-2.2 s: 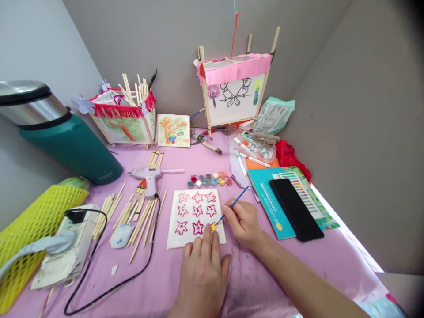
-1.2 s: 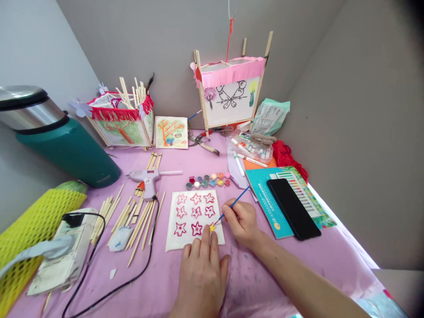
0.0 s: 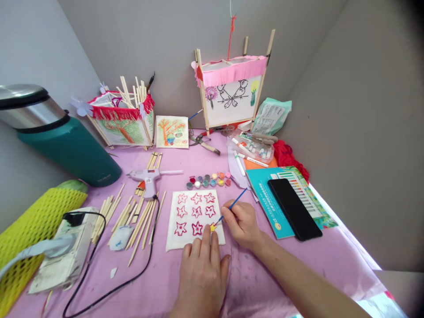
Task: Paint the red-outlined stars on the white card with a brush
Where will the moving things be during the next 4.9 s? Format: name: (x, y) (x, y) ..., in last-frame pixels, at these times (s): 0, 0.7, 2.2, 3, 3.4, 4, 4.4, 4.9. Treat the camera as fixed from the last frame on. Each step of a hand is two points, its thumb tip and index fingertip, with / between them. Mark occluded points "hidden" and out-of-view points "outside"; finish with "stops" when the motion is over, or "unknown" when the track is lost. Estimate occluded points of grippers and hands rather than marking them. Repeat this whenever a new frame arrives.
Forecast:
blue paintbrush: (231, 207) (231, 208) (230, 210) (240, 204) (238, 187) (205, 170) (207, 167) (246, 203)
right hand: (224, 209)/(224, 220) (224, 210)/(225, 221) (223, 211)/(225, 222) (232, 204)/(229, 214) (226, 189)/(222, 193) (199, 172)/(198, 176) (201, 170)/(199, 175) (235, 203)/(232, 213)

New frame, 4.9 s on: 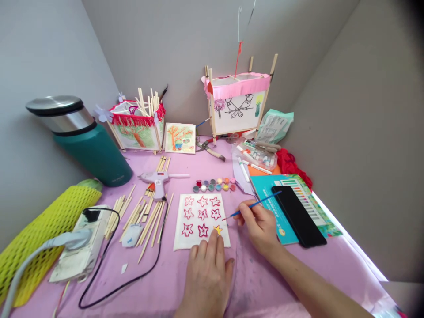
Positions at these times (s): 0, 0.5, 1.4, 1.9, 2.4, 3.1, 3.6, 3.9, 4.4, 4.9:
blue paintbrush: (251, 206) (246, 217) (243, 221) (244, 222) (244, 223) (244, 224) (248, 224) (245, 225) (245, 225) (258, 210)
right hand: (241, 206)/(238, 216) (237, 217)/(236, 227) (234, 219)/(234, 226) (232, 221)/(232, 226) (232, 221)/(232, 227) (233, 222)/(232, 228) (235, 220)/(235, 228) (233, 222)/(234, 230) (233, 223)/(231, 231) (246, 207)/(243, 214)

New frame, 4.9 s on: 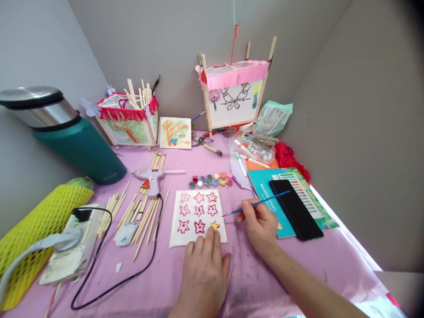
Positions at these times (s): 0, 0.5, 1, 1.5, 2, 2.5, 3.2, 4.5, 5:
blue paintbrush: (254, 205) (229, 171) (213, 170) (217, 168) (242, 195) (234, 203) (231, 204) stops
left hand: (225, 251)/(220, 233) (219, 266)/(224, 263) (216, 263)/(217, 273) (216, 263)/(217, 273) (225, 262)/(220, 241) (227, 253)/(220, 234) stops
right hand: (243, 203)/(240, 209) (218, 174)/(216, 179) (205, 173)/(202, 176) (208, 171)/(206, 176) (236, 196)/(232, 204) (226, 204)/(225, 213) (224, 205)/(223, 215) (221, 208)/(223, 218) (220, 209)/(222, 220)

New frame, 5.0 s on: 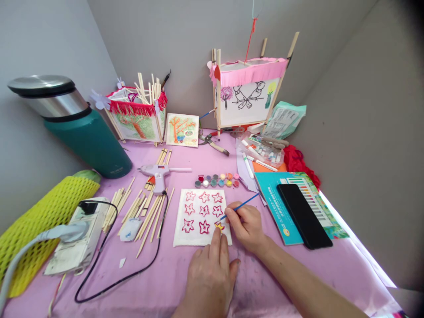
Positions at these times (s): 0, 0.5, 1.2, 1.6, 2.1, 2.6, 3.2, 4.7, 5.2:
blue paintbrush: (238, 208) (239, 209) (240, 211) (240, 213) (239, 213) (240, 217) (242, 217) (239, 221) (238, 222)
left hand: (231, 256)/(225, 236) (232, 256)/(225, 236) (231, 260)/(229, 245) (230, 264)/(231, 254) (230, 265)/(232, 256) stops
right hand: (228, 210)/(229, 222) (228, 213)/(228, 223) (230, 212)/(230, 223) (230, 214)/(229, 224) (228, 216)/(227, 224) (227, 219)/(225, 224) (231, 220)/(226, 225) (226, 224)/(224, 230) (225, 225)/(224, 231)

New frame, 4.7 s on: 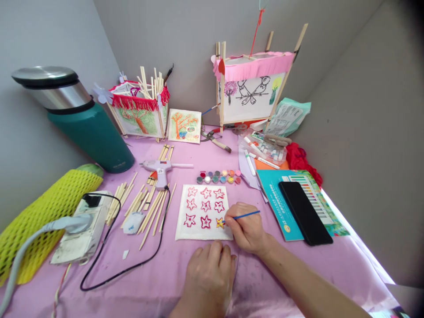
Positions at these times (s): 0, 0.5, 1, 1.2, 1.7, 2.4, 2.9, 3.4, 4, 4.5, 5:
blue paintbrush: (240, 216) (240, 218) (239, 217) (240, 217) (238, 217) (240, 216) (241, 214) (241, 214) (238, 215) (241, 214) (249, 195)
right hand: (228, 219)/(226, 225) (227, 219)/(225, 226) (226, 220)/(225, 225) (227, 219)/(225, 225) (226, 220)/(224, 226) (227, 220)/(225, 226) (228, 219)/(226, 226) (229, 219)/(226, 225) (226, 220)/(225, 226) (229, 218)/(228, 227) (235, 197)/(233, 206)

